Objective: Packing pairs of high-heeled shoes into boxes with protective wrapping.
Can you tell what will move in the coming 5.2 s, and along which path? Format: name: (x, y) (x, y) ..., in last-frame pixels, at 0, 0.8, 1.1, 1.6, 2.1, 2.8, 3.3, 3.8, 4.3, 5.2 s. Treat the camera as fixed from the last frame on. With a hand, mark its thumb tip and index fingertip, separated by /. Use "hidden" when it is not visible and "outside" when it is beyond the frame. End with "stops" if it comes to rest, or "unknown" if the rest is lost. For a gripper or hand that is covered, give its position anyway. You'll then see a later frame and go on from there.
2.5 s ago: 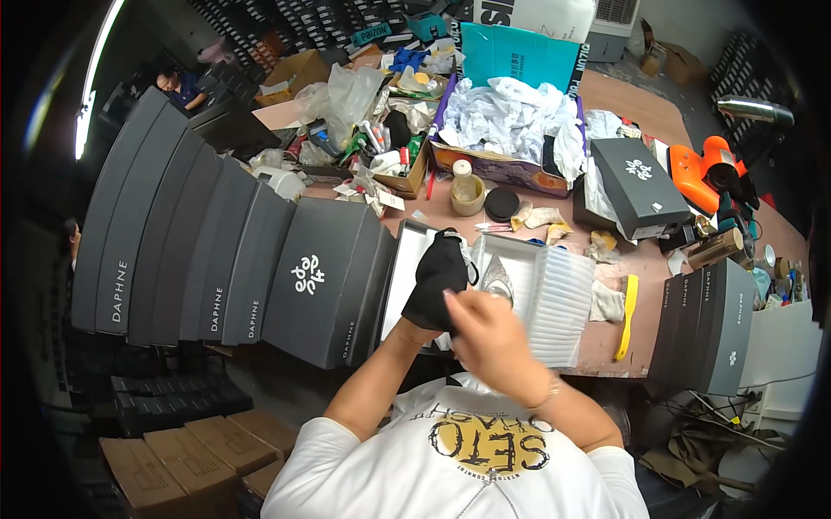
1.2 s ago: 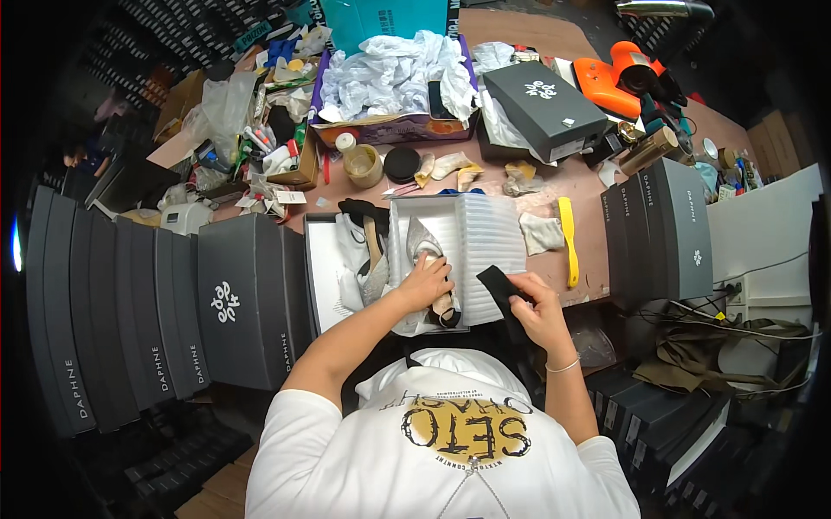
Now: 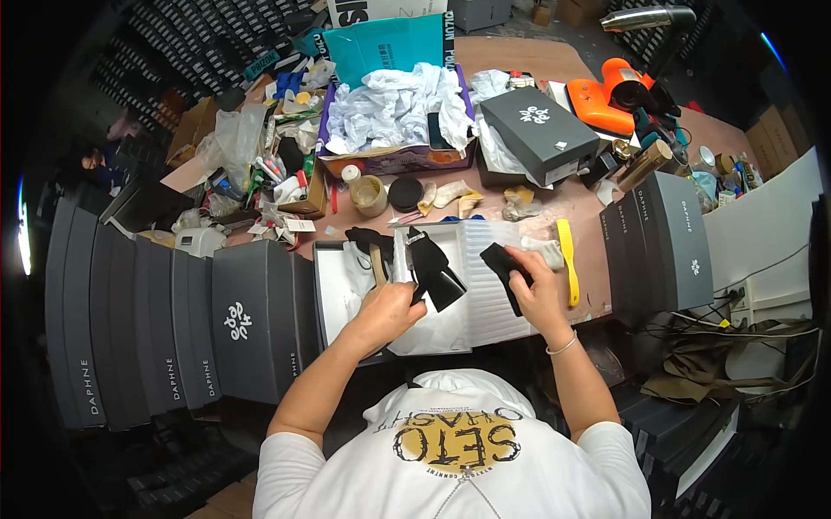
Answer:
black and silver high-heeled shoe: (374, 257) (374, 257) (374, 257) (374, 257) (374, 257) (374, 257) (374, 257) (367, 246) (454, 289) (499, 306)
black and silver high-heeled shoe: (426, 270) (391, 299) (391, 297) (402, 322) (423, 298) (426, 315) (463, 306) (525, 274) (548, 269) (466, 278)
black cleaning pad: (504, 272) (450, 329) (422, 244) (521, 253) (530, 268) (530, 268) (530, 268) (530, 268) (526, 267) (521, 264)
left hand: (420, 306)/(406, 303) (403, 303)/(417, 297) (383, 285)/(413, 303) (416, 291)/(430, 292) (411, 332)/(400, 327) (412, 346)/(401, 342) (417, 300)/(420, 287) (373, 267)/(361, 263) (449, 303)/(459, 295) (465, 301)/(466, 293)
right hand: (516, 276)/(507, 251) (479, 329)/(458, 318) (446, 279)/(432, 245) (519, 257)/(525, 230) (438, 341)/(439, 297) (452, 306)/(446, 324) (490, 361)/(476, 326) (565, 311)/(514, 314) (592, 322)/(538, 316) (526, 279)/(530, 256)

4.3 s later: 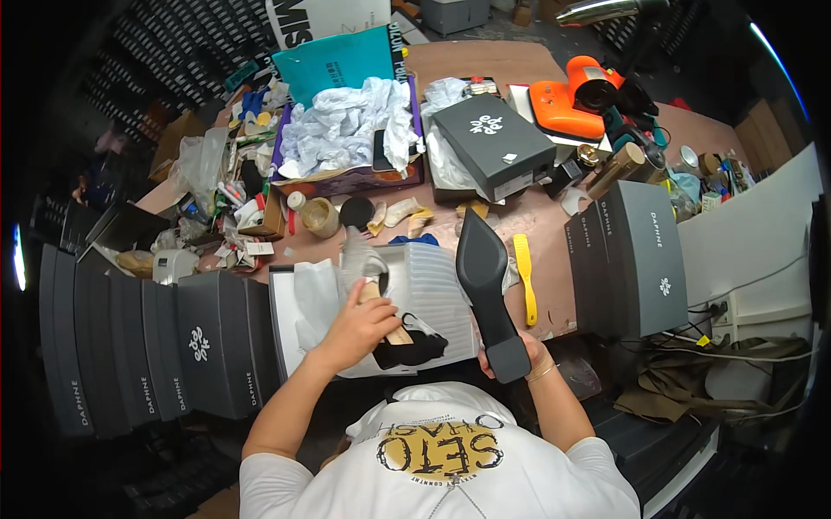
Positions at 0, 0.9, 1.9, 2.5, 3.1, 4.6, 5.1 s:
black and silver high-heeled shoe: (387, 318) (421, 289) stops
black and silver high-heeled shoe: (488, 296) (405, 304) (377, 285) (404, 318) (416, 350) (425, 386) (467, 373)
black cleaning pad: (479, 286) (478, 282) (448, 234) stops
white dust bag: (316, 296) (316, 296) (316, 296) (316, 296) (322, 317) (410, 322) (478, 337)
left hand: (385, 331)/(395, 323) (402, 328)/(405, 319) (381, 300)/(391, 292) (379, 337)/(400, 334) (334, 264)/(332, 259) (370, 331)/(368, 315) (429, 355)/(434, 345)
right hand: (534, 354)/(480, 343) (482, 298)/(485, 274) (436, 314)/(419, 297) (436, 353)/(407, 346) (417, 408)/(415, 366) (441, 417)/(435, 364) (467, 397)/(473, 365)

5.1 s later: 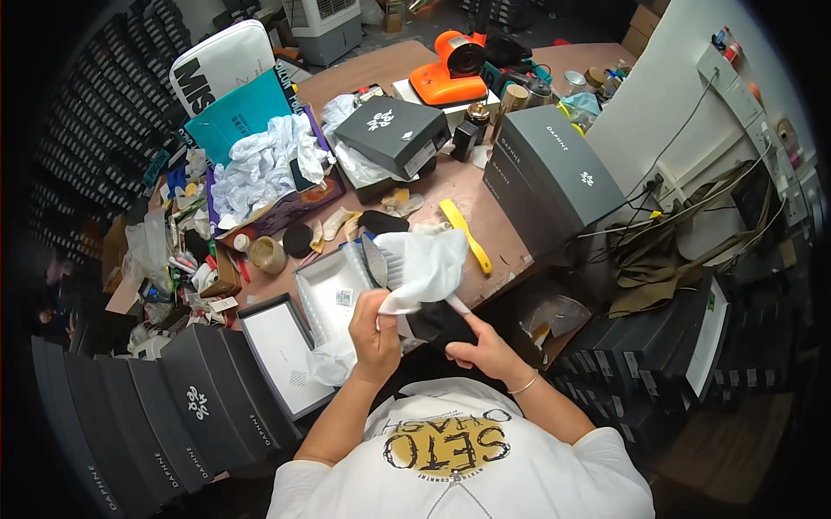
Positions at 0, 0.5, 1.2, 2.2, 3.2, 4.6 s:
black and silver high-heeled shoe: (370, 272) (370, 272) (370, 272) (370, 272) (370, 272) (455, 284)
black and silver high-heeled shoe: (439, 322) (456, 332) hidden hidden hidden hidden
white dust bag: (422, 266) (433, 274) (403, 311) (493, 213) stops
white dust bag: (332, 362) (332, 362) hidden (351, 346) (351, 361) (333, 303)
left hand: (391, 308)/(394, 301) (435, 335)/(444, 322) (337, 293)/(331, 280) (332, 349)/(323, 338) (328, 363)/(327, 357) (286, 298)/(283, 288)
right hand: (449, 342)/(441, 314) (440, 333)/(439, 319) (446, 361)/(446, 323) (435, 293)/(430, 279) (344, 316)/(343, 312) (501, 287)/(448, 281)

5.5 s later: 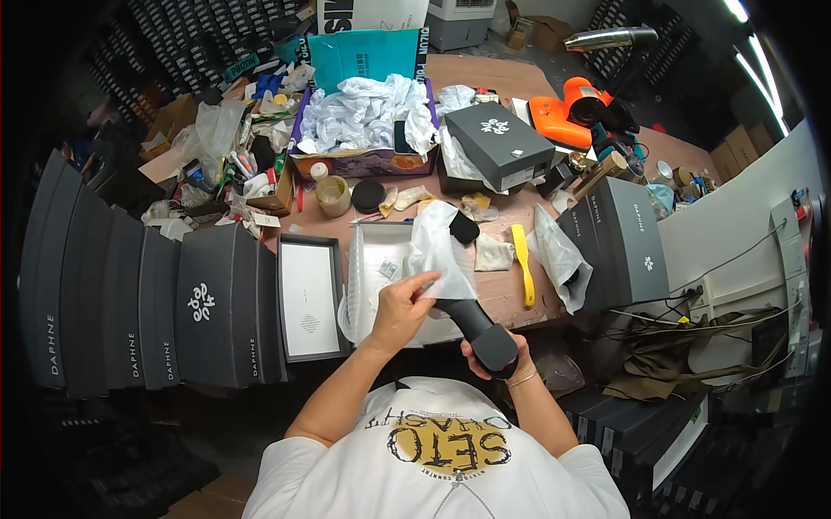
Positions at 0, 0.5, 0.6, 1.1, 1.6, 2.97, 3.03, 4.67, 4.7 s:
white dust bag: (438, 253) (479, 282) (475, 275) (470, 296) (466, 274) (398, 289) (401, 289) hidden hidden
white ribbed foam sheet: (435, 322) (435, 322) (435, 322) (435, 322) (435, 322) (391, 296) (392, 297) (453, 283) (456, 284)
left hand: (430, 298)/(439, 276) (450, 334)/(469, 318) (457, 340)/(476, 324) (458, 359)/(450, 329) (452, 324)/(453, 311) (369, 310)/(357, 308) (369, 309)/(357, 306) (406, 311)/(402, 286) (409, 312)/(403, 285)
right hand: (516, 339)/(469, 332) (491, 310)/(473, 298) (475, 312)/(469, 296) (458, 320)/(459, 297) (454, 332)/(455, 299) (409, 295)/(404, 281) (411, 294)/(406, 279) (494, 339)/(488, 335) (513, 332)/(509, 322)

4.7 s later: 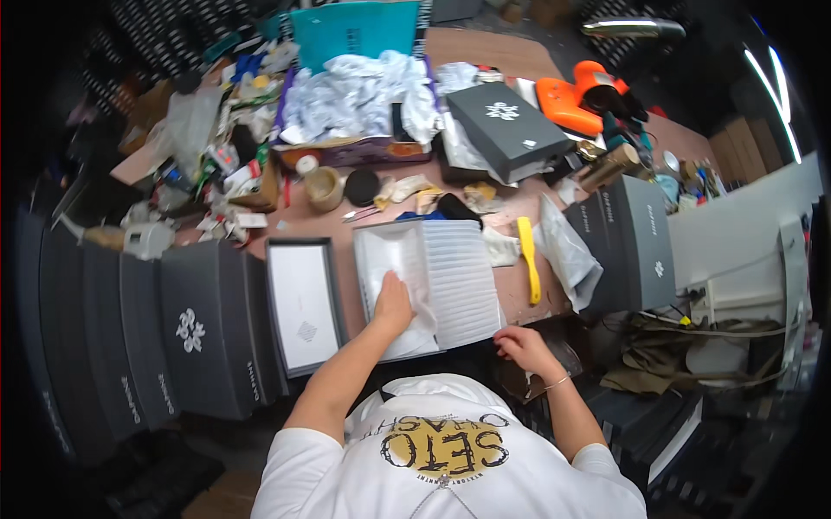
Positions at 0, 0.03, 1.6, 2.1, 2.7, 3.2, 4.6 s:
white dust bag: (567, 254) (567, 254) (403, 257) (411, 276) hidden hidden hidden
white ribbed foam sheet: (457, 282) (459, 282) (467, 275) (460, 272) (400, 278) hidden hidden
dark gray shoebox base: (393, 285) (393, 285) (393, 285) (393, 285) (403, 285) (402, 299) (659, 258)
dark gray shoebox lid: (304, 305) (304, 305) (304, 305) (304, 305) (309, 298) (404, 287) (685, 251)
left hand: (407, 309)/(402, 283) (410, 310)/(403, 282) (416, 283)/(401, 273) (376, 327)/(374, 315) (400, 343)/(395, 332) (340, 319)/(337, 304) (189, 342)/(171, 345)
right hand: (501, 344)/(495, 338) (520, 337)/(517, 326) (412, 301)/(418, 277) (450, 310)/(451, 291) (275, 316)/(283, 308) (429, 299)/(442, 276) (271, 356)/(269, 299)

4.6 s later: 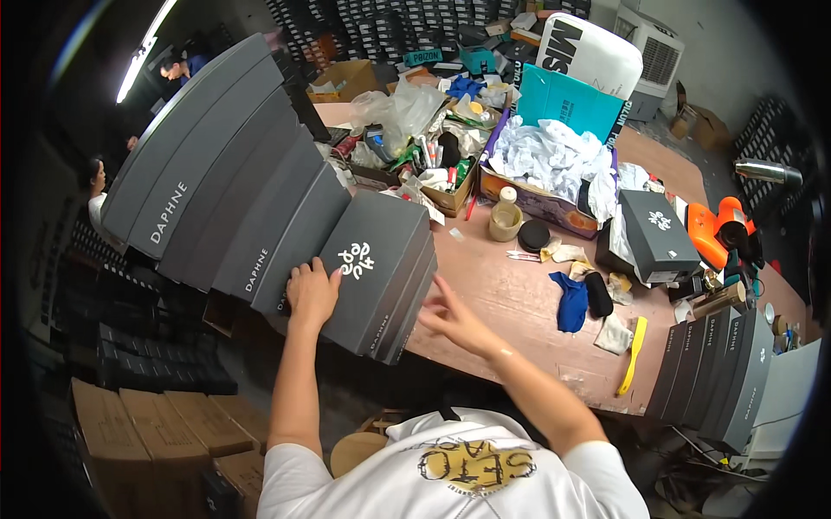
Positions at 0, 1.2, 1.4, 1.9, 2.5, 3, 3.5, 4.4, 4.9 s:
dark gray shoebox base: (418, 288) (481, 317) (479, 320) (519, 331) (520, 322) (522, 328) (536, 307) (530, 313) (513, 324)
dark gray shoebox lid: (364, 270) (470, 281) (462, 289) (526, 315) (463, 285) (473, 273) stops
white ribbed foam sheet: hidden hidden hidden hidden (531, 295) (582, 264) stops
shoe in white dust bag: hidden hidden hidden hidden hidden (555, 266) (555, 266) (555, 266) (537, 302)
left hand: (337, 271)/(315, 263) (459, 354)/(497, 350) (455, 361)/(496, 360) (495, 339)/(486, 341) (439, 309)/(428, 275) (490, 389)/(491, 383) (518, 301)/(509, 303) (515, 320)/(508, 321) (494, 382)/(498, 372)
right hand: (420, 318)/(436, 277) (564, 334)/(559, 329) (561, 341)/(554, 337) (541, 345)/(543, 350) (514, 357)/(527, 322) (536, 389)/(531, 391) (570, 284)/(563, 284) (564, 305)/(562, 301) (533, 325)/(538, 310)

